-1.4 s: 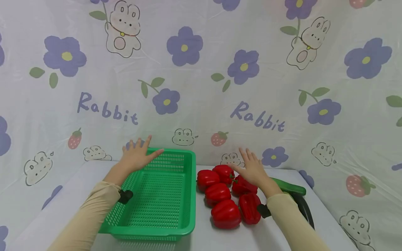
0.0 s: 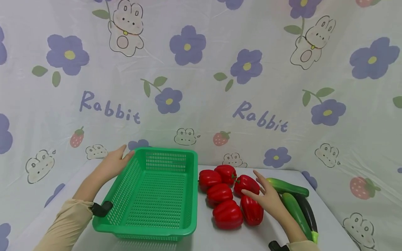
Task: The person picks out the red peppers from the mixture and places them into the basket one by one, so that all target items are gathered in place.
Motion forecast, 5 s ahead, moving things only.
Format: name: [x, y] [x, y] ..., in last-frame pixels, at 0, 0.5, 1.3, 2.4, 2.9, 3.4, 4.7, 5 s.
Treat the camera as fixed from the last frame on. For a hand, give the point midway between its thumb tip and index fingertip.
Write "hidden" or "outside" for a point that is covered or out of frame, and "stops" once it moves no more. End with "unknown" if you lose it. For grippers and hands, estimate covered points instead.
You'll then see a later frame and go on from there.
left hand: [141, 146] [134, 152] [123, 164] [124, 175] [125, 179] [125, 181] [121, 182] [121, 182]
right hand: [247, 175] [251, 182] [254, 191] [252, 196] stops

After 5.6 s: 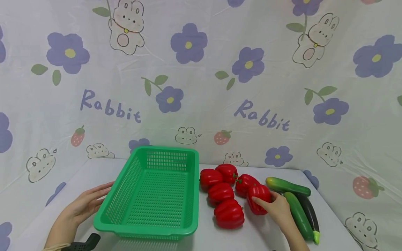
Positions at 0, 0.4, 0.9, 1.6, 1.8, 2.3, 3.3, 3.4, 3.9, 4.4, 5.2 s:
red bell pepper: [259, 199] [258, 191] [248, 181] [235, 172] [230, 170] [219, 163] [200, 159] [198, 159] [189, 161] [182, 165] [173, 171]
right hand: [258, 188] [256, 181] [249, 172] [237, 164] [233, 162] [223, 157] [205, 151] [203, 152] [195, 154] [188, 158] [179, 163]

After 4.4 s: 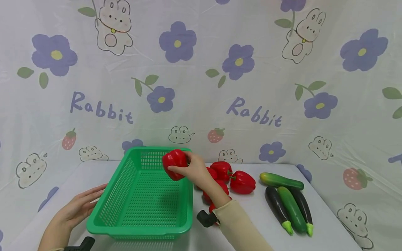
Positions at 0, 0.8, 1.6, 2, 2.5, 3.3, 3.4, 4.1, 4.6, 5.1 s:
red bell pepper: [175, 165] [166, 171] [162, 192] [163, 199] [160, 207] [162, 214] stops
right hand: [181, 157] [172, 163] [169, 182] [170, 189] [168, 197] [169, 203] [169, 204] [169, 205] [165, 197] [162, 186]

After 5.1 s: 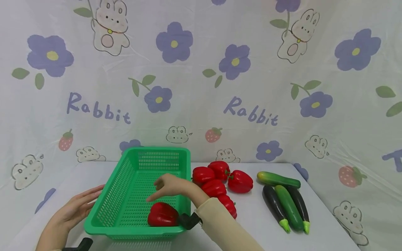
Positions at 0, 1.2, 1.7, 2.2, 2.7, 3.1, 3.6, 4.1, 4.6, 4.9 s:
right hand: [160, 186] [173, 162] [185, 155] [201, 154] [214, 156] [222, 158] [232, 160] [239, 167] [240, 171] [240, 172]

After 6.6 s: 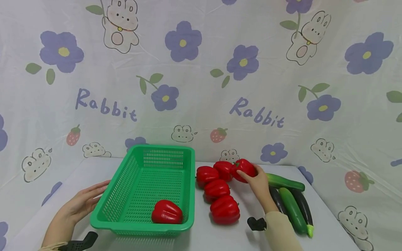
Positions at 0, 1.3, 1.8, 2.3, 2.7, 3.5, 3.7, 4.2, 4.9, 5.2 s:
red bell pepper: [244, 171] [223, 156] [211, 154] [201, 152] [190, 153] [173, 157] [169, 160] [159, 174] [148, 189] [145, 195]
right hand: [245, 163] [225, 150] [215, 148] [206, 146] [196, 148] [180, 150] [176, 153] [166, 165] [154, 180] [152, 184]

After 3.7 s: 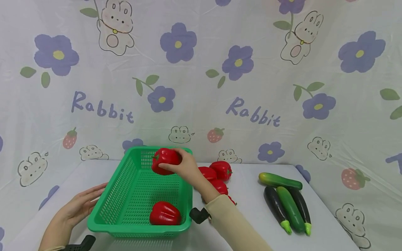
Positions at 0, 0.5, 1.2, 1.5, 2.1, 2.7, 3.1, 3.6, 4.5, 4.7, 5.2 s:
red bell pepper: [166, 161] [156, 175] [145, 190] [143, 196] [139, 206] [135, 211] [134, 213] stops
right hand: [173, 154] [163, 166] [151, 181] [149, 185] [145, 193] [142, 198] [143, 200] [142, 200] [142, 205] [142, 205] [140, 198]

